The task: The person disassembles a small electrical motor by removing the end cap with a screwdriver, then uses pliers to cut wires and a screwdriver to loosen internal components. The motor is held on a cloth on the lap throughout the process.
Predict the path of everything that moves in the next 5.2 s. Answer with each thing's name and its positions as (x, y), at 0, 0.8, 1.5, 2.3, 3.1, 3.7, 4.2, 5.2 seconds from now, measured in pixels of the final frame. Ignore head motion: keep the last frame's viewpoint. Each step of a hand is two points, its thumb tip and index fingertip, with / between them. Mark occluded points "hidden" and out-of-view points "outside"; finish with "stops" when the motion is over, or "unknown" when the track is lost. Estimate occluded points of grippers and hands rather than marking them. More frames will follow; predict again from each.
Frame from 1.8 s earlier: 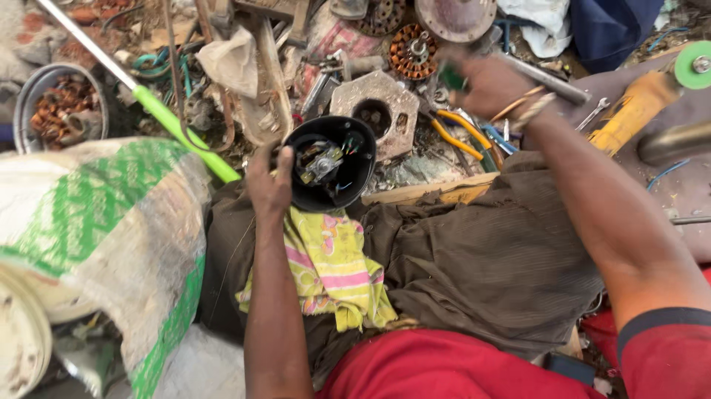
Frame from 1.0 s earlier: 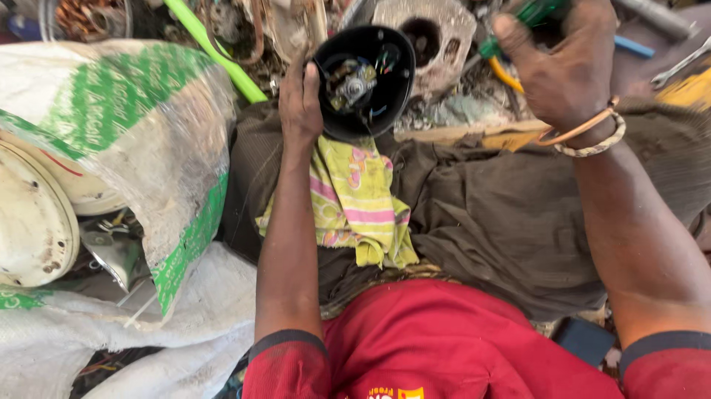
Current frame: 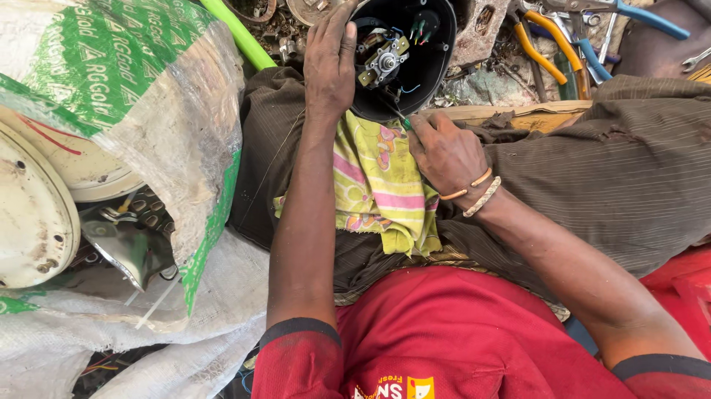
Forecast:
black round motor housing: (400, 55) (400, 56) (400, 59) hidden (396, 56) (396, 61) (394, 56) (396, 41)
green-handled screwdriver: (405, 122) (404, 119) (405, 121) (405, 114) (412, 94) (408, 105) (406, 109) (432, 76)
right hand: (411, 140)/(414, 120) (409, 134)/(412, 116) (412, 135)/(415, 118) (407, 124)/(415, 112) (418, 109)/(431, 98) (411, 117)/(418, 109) (401, 108)/(413, 111) (432, 85)/(441, 70)

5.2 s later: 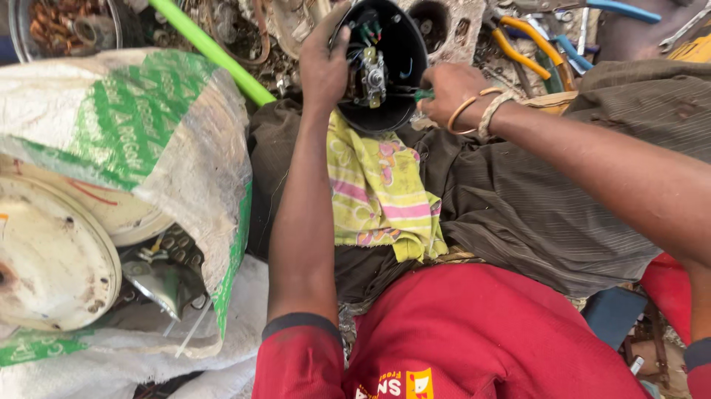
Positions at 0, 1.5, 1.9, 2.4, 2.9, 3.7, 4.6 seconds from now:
black round motor housing: (381, 68) (376, 54) (371, 59) (368, 53) (365, 61) (369, 54) (374, 56)
green-handled screwdriver: (420, 94) (412, 78) (417, 89) (411, 82) (411, 84) (420, 80) (422, 73)
left hand: (345, 29)/outside (337, 13)/outside (341, 17)/outside (335, 25)/(331, 3) (332, 32)/(329, 14) (331, 23)/(328, 3) (334, 20)/(330, 1)
right hand: (421, 103)/(428, 87) (418, 82)/(447, 86) (416, 95)/(425, 85) (416, 108)/(422, 98) (421, 107)/(423, 93) (421, 82)/(442, 72) (424, 74)/(431, 62)

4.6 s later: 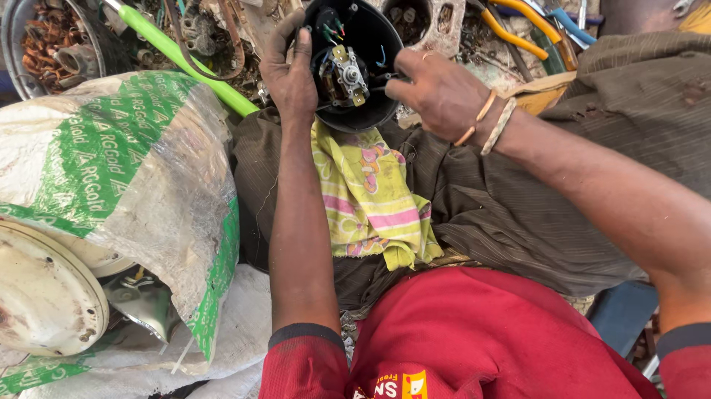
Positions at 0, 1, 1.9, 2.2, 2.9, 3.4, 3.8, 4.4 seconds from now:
black round motor housing: (352, 64) (355, 63) (357, 78) (350, 68) (355, 69) (359, 71) stops
green-handled screwdriver: (397, 86) (406, 77) (403, 75) (402, 64) (414, 56) (441, 71) (419, 120) (407, 116)
left hand: (304, 32)/(298, 12) (310, 29)/(304, 11) (318, 17)/(312, 6) (300, 24)/(295, 13) (311, 19)/(298, 4) (317, 19)/(315, 9) (303, 33)/(299, 17) (299, 36)/(300, 21)
right hand: (399, 88)/(406, 74) (405, 94)/(406, 50) (403, 86)/(411, 63) (408, 61)/(416, 50) (413, 64)/(419, 36) (438, 77)/(456, 66) (418, 124)/(431, 118) (406, 123)/(417, 115)

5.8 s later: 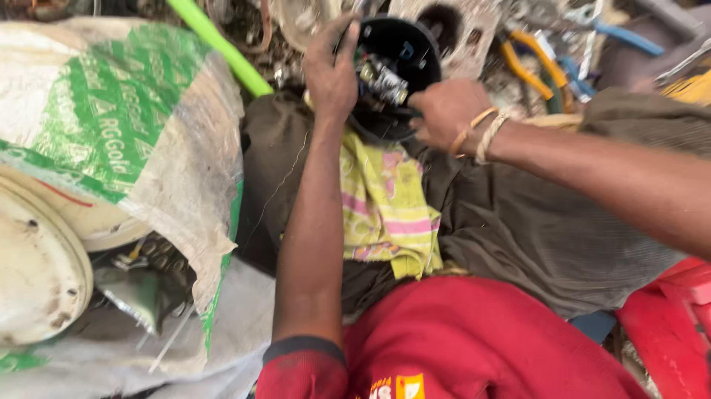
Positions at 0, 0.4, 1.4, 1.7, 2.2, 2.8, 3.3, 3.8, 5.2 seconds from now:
black round motor housing: (393, 78) (397, 82) (396, 86) (397, 90) (395, 91) (398, 87) (398, 89) (402, 94) (404, 85)
green-handled screwdriver: (418, 115) (415, 117) (413, 120) (418, 122) (419, 121) (418, 119) (414, 120) (430, 124) (425, 125)
left hand: (354, 30)/(355, 16) (361, 30)/(360, 15) (366, 35)/(364, 21) (365, 37)/(365, 24) stops
right hand: (419, 128)/(428, 117) (426, 129)/(429, 112) (424, 137)/(427, 126) (412, 128)/(420, 128) (418, 130)/(425, 121) (415, 128)/(422, 128) (418, 131)/(422, 128) (429, 131)/(434, 115) (431, 142)/(437, 130)

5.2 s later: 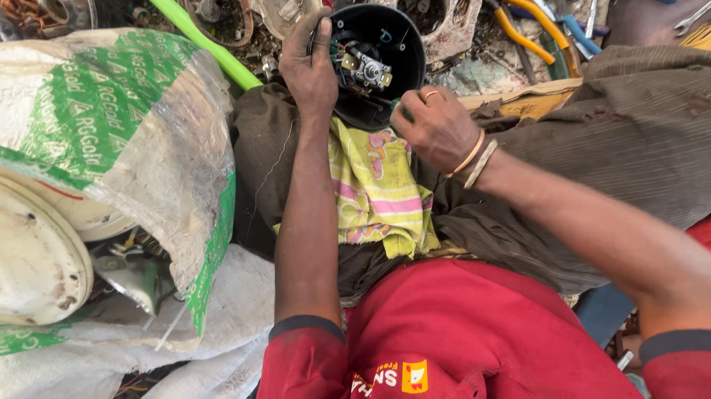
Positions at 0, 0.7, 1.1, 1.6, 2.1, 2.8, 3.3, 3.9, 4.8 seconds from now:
black round motor housing: (373, 67) (375, 69) (371, 67) (374, 65) (373, 71) (373, 65) (376, 68) (378, 49) (384, 59)
green-handled screwdriver: (396, 104) (401, 108) (397, 106) (410, 100) (414, 99) (416, 103) (475, 55) outside (426, 103)
left hand: (327, 26)/(325, 14) (330, 27)/(326, 14) (328, 22)/(322, 9) (329, 22)/(326, 10) (329, 26)/(326, 15) (330, 25)/(327, 12) (397, 12)/outside (329, 31)/(321, 25) (343, 28)/(344, 0)
right hand: (404, 121)/(408, 108) (422, 122)/(416, 113) (414, 110)/(411, 102) (413, 116)/(419, 101) (417, 113)/(419, 97) (421, 113)/(427, 102) (501, 51)/(505, 38) (556, 5)/(542, 22) (432, 112)/(436, 101)

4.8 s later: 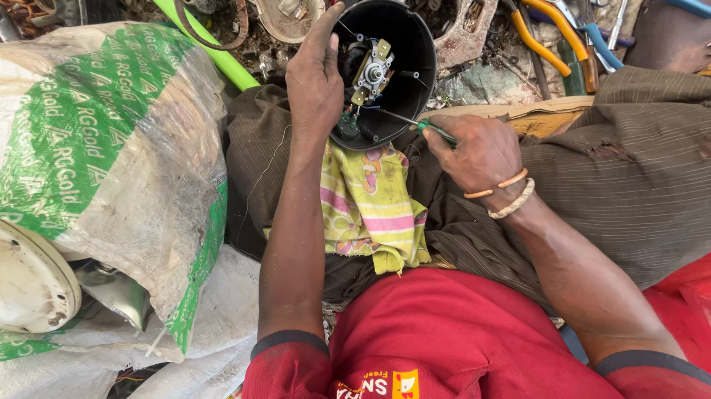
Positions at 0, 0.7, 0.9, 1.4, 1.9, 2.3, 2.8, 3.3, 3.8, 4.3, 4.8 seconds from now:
black round motor housing: (380, 73) (379, 75) (380, 77) (379, 76) (376, 82) (372, 80) (380, 86) (372, 80) stops
green-handled screwdriver: (421, 124) (419, 125) (418, 126) (416, 125) (408, 126) (395, 115) (406, 120) (405, 109) (413, 119) (404, 109) (409, 112)
left hand: (337, 38)/(339, 7) (339, 41)/(341, 9) (338, 42)/(341, 11) (338, 43)/(341, 12) (338, 46)/(338, 16) (336, 47)/(334, 17) (342, 41)/(341, 10) (321, 52)/(312, 23) stops
right hand: (427, 136)/(432, 122) (424, 135)/(429, 123) (422, 135)/(427, 122) (419, 138)/(426, 125) (402, 127)/(407, 129) (406, 131)/(400, 115) (411, 138)/(415, 132) (403, 116)/(411, 105) (408, 124)/(418, 111) stops

